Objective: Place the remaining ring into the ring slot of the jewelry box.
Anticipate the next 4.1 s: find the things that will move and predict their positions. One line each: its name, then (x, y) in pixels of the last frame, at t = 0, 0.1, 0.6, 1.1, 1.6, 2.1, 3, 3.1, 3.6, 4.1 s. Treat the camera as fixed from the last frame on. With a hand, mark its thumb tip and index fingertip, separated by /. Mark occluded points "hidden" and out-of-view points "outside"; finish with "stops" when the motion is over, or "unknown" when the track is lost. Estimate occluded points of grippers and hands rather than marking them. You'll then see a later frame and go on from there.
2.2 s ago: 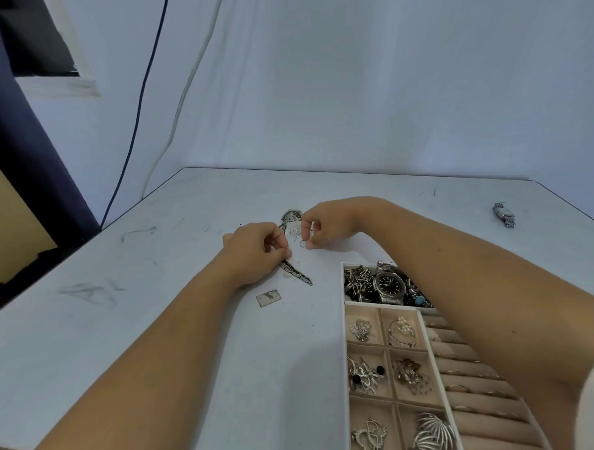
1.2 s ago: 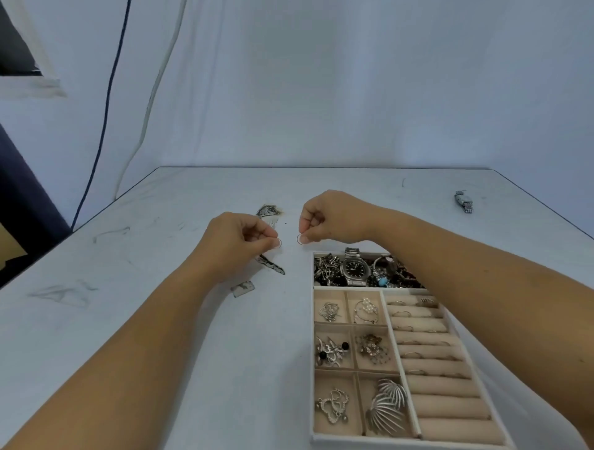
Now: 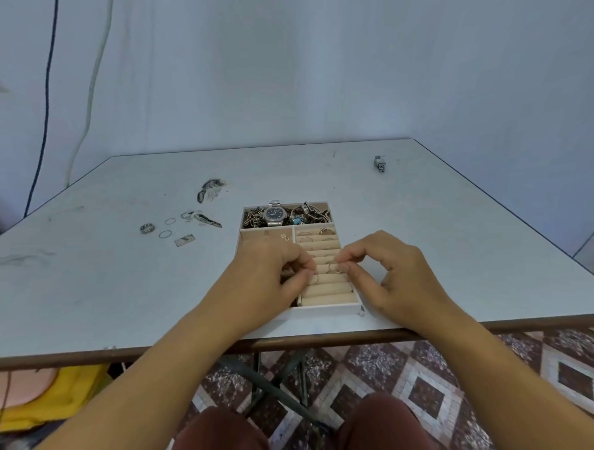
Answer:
thin silver ring: (334, 267) (333, 272) (333, 278) (334, 280) (336, 277) (338, 277) (334, 283) (334, 282) (338, 277) (338, 277)
left hand: (313, 271)/(317, 271) (312, 273)/(316, 271) (316, 276)/(315, 279) (315, 282)/(314, 283) (315, 278)/(319, 274) (316, 275)/(313, 278) (294, 279)/(300, 263) (292, 280)/(297, 263) (172, 234)/(167, 220) (175, 217)/(168, 210)
right hand: (342, 266)/(336, 257) (341, 270)/(334, 261) (339, 274)/(331, 268) (337, 277)/(327, 275) (340, 273)/(330, 269) (342, 271)/(332, 269) (333, 276)/(324, 278) (330, 277)/(323, 279) (227, 225)/(221, 219) (186, 215)/(191, 207)

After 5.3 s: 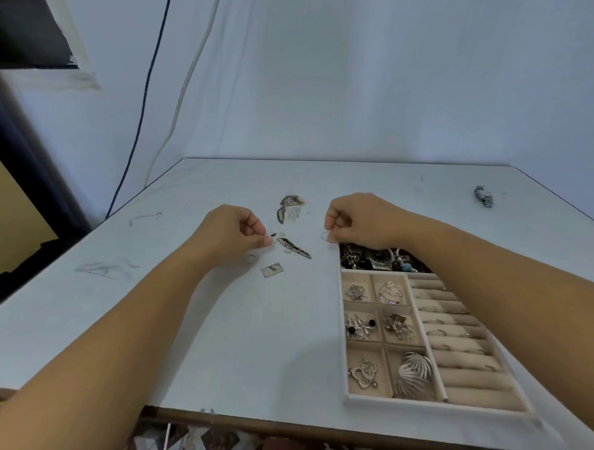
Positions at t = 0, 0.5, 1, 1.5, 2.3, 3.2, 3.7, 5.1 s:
thin silver ring: (326, 236) (424, 277) (484, 335) (504, 380) (492, 387) hidden hidden hidden
thin silver ring: (272, 238) (344, 278) (461, 344) (478, 387) (461, 384) stops
thin silver ring: (251, 259) (251, 259) (251, 259) (251, 259) (251, 259) (251, 259) hidden (288, 236)
thick patterned silver ring: (232, 250) (232, 250) (232, 250) (232, 250) (232, 250) (232, 250) (230, 247) (248, 252)
left hand: (272, 240)/(262, 238) (409, 297)/(402, 303) (455, 332)/(455, 338) (483, 377)/(480, 376) (438, 365)/(445, 347) (240, 250)/(235, 231) (235, 247)/(235, 242) (250, 251)/(250, 246)
right hand: (326, 238)/(327, 231) (429, 282)/(426, 279) (492, 334)/(488, 329) (509, 379)/(506, 372) (497, 385)/(482, 376) (296, 257)/(291, 244) (244, 262)/(254, 250) (288, 239)/(290, 232)

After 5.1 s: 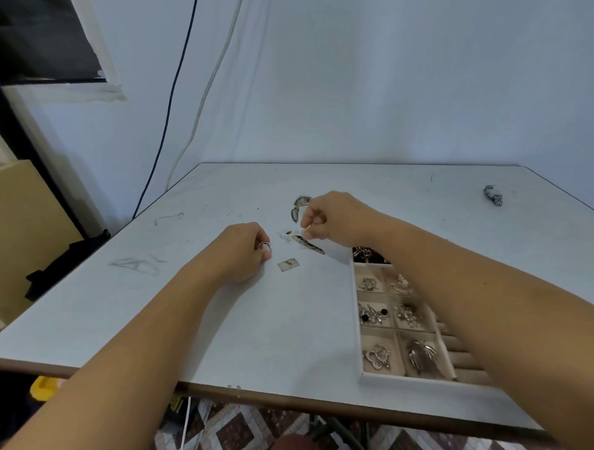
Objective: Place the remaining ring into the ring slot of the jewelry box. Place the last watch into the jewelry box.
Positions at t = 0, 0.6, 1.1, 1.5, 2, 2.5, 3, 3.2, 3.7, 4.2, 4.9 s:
thin silver ring: (303, 232) (415, 258) (506, 362) (513, 382) (512, 378) (511, 380) (514, 369) (518, 385) stops
thick patterned silver ring: (265, 248) (352, 266) (473, 358) (483, 373) (484, 373) (482, 375) stops
square-faced silver watch: (493, 195) (493, 195) (493, 195) (493, 195) (493, 195) (493, 195) (493, 195) (493, 195) (493, 195) (495, 193) (468, 199)
left hand: (267, 247)/(267, 242) (355, 262)/(357, 262) (487, 364)/(484, 355) (505, 379)/(496, 369) (506, 381)/(498, 369) (504, 388)/(495, 381) (519, 377)/(504, 355) (504, 316)/(491, 294) (461, 217)/(451, 208) (436, 205)/(427, 198) (412, 203)/(401, 178)
right hand: (303, 235)/(305, 229) (415, 253)/(416, 253) (514, 366)/(513, 361) (525, 383)/(519, 378) (529, 382)/(509, 377) (525, 385)/(519, 386) (532, 373)/(521, 365) (531, 328)/(525, 324) (508, 226)/(507, 231) (487, 197)/(484, 185) (466, 194)/(462, 184)

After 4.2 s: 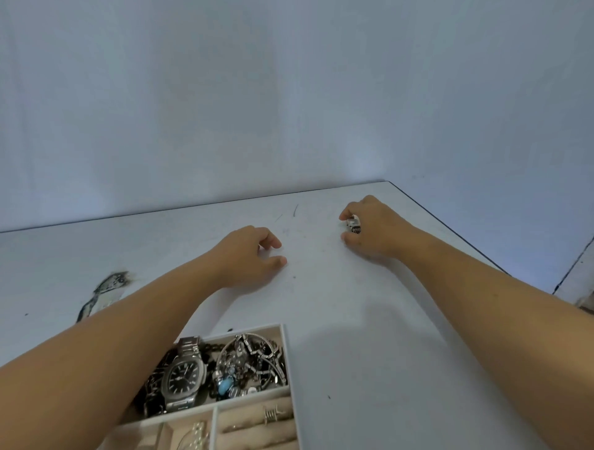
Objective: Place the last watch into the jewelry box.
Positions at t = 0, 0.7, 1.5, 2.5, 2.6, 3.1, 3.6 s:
square-faced silver watch: (354, 225) (323, 240) (204, 345) (202, 365) (204, 368) (223, 369) (218, 367)
left hand: (285, 257)/(278, 246) (251, 263)/(241, 228) (114, 399)/(119, 315) outside/(83, 446) outside/(83, 445) outside/(81, 443) outside/(82, 443)
right hand: (343, 233)/(340, 217) (314, 238)/(312, 223) (191, 359)/(152, 322) (187, 390)/(171, 338) (184, 395)/(181, 338) (196, 373)/(230, 351) (210, 379)/(235, 380)

